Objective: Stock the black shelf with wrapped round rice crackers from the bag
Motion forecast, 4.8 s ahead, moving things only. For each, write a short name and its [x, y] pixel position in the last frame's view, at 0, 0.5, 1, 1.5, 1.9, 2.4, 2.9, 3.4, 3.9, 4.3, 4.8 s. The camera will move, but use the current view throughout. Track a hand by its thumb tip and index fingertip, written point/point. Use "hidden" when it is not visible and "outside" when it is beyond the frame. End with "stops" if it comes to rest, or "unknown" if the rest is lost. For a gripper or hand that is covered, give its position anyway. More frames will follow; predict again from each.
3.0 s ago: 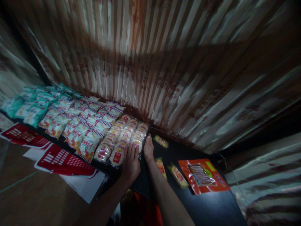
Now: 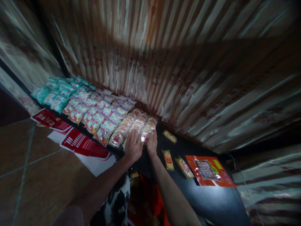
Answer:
left hand: [142, 144]/[141, 135] [137, 143]/[139, 133] [136, 144]/[136, 134] [134, 143]/[134, 134] [134, 143]/[134, 134] [136, 151]/[139, 143] [146, 186]/[149, 176] [115, 156]/[114, 145] [107, 140]/[103, 131] [108, 139]/[103, 130] [113, 149]/[112, 141]
right hand: [153, 133]/[154, 130] [151, 134]/[155, 131] [146, 136]/[152, 132] [144, 137]/[151, 133] [148, 141]/[154, 137] [146, 155]/[150, 148] [147, 178]/[147, 166] [145, 171]/[146, 160] [131, 154]/[132, 144] [131, 154]/[131, 145] [133, 158]/[134, 149]

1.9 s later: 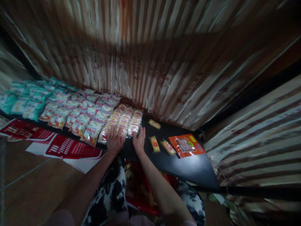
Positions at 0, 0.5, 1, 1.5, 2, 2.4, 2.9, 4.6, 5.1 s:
left hand: [123, 136]/[122, 127] [126, 142]/[128, 135] [138, 170]/[140, 160] [107, 151]/[104, 141] [97, 138]/[91, 131] [98, 137]/[91, 129] [103, 145]/[102, 138] [130, 182]/[130, 180] unknown
right hand: [136, 132]/[141, 127] [136, 144]/[139, 137] [139, 163]/[138, 153] [136, 157]/[136, 148] [122, 146]/[122, 137] [122, 147]/[121, 138] [124, 149]/[124, 141] [134, 186]/[130, 179] unknown

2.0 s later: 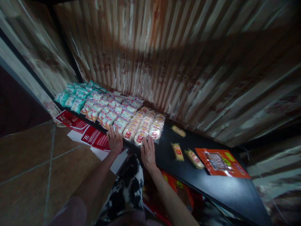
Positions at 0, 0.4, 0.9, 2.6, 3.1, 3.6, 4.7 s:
left hand: [121, 134]/[116, 127] [121, 134]/[117, 126] [127, 142]/[125, 135] [146, 186]/[146, 184] unknown
right hand: [143, 146]/[143, 138] [143, 147]/[143, 139] [145, 150]/[145, 142] [150, 191]/[147, 183] unknown

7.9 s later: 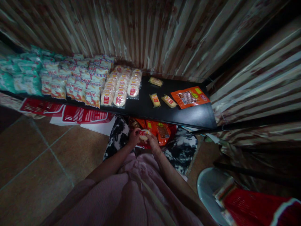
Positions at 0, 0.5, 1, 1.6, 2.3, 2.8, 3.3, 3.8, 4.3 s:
left hand: [139, 135]/[141, 131] [139, 135]/[143, 134] [141, 132]/[143, 134] [138, 128]/[142, 131] [135, 127]/[139, 131] [138, 130]/[140, 132] [139, 131]/[140, 132] [138, 129]/[142, 129] [141, 129]/[144, 131]
right hand: [146, 134]/[145, 134] [147, 133]/[146, 132] [149, 127]/[146, 132] [147, 129]/[146, 133] [146, 131]/[147, 133] [147, 131]/[149, 132] [149, 131]/[150, 131] [147, 132]/[147, 132] [146, 134]/[144, 133]

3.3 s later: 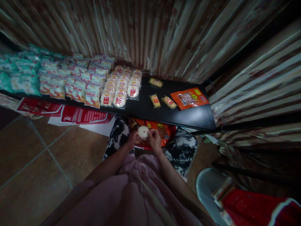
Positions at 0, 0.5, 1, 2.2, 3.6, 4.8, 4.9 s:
wrapped round rice cracker: [143, 132] [141, 132] [142, 135] [145, 135] [140, 127] [135, 108] [135, 107]
left hand: [139, 131]/[140, 132] [138, 130]/[142, 130] [141, 130]/[143, 132] [142, 134]/[142, 131] [134, 127]/[135, 123] [128, 114]/[130, 107] [129, 113]/[130, 107]
right hand: [149, 132]/[150, 132] [147, 133]/[147, 133] [146, 135]/[144, 134] [150, 134]/[146, 135] [145, 129]/[145, 128] [140, 111]/[140, 108] [140, 110]/[140, 106]

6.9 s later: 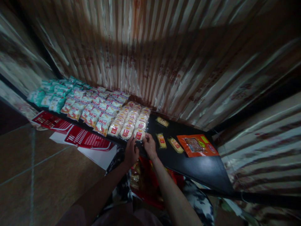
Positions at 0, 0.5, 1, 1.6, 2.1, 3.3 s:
right hand: [144, 137]/[143, 134] [144, 136]/[143, 133] [145, 135]/[144, 133] [144, 136]/[145, 132] [143, 137]/[144, 133] [146, 147]/[144, 143]

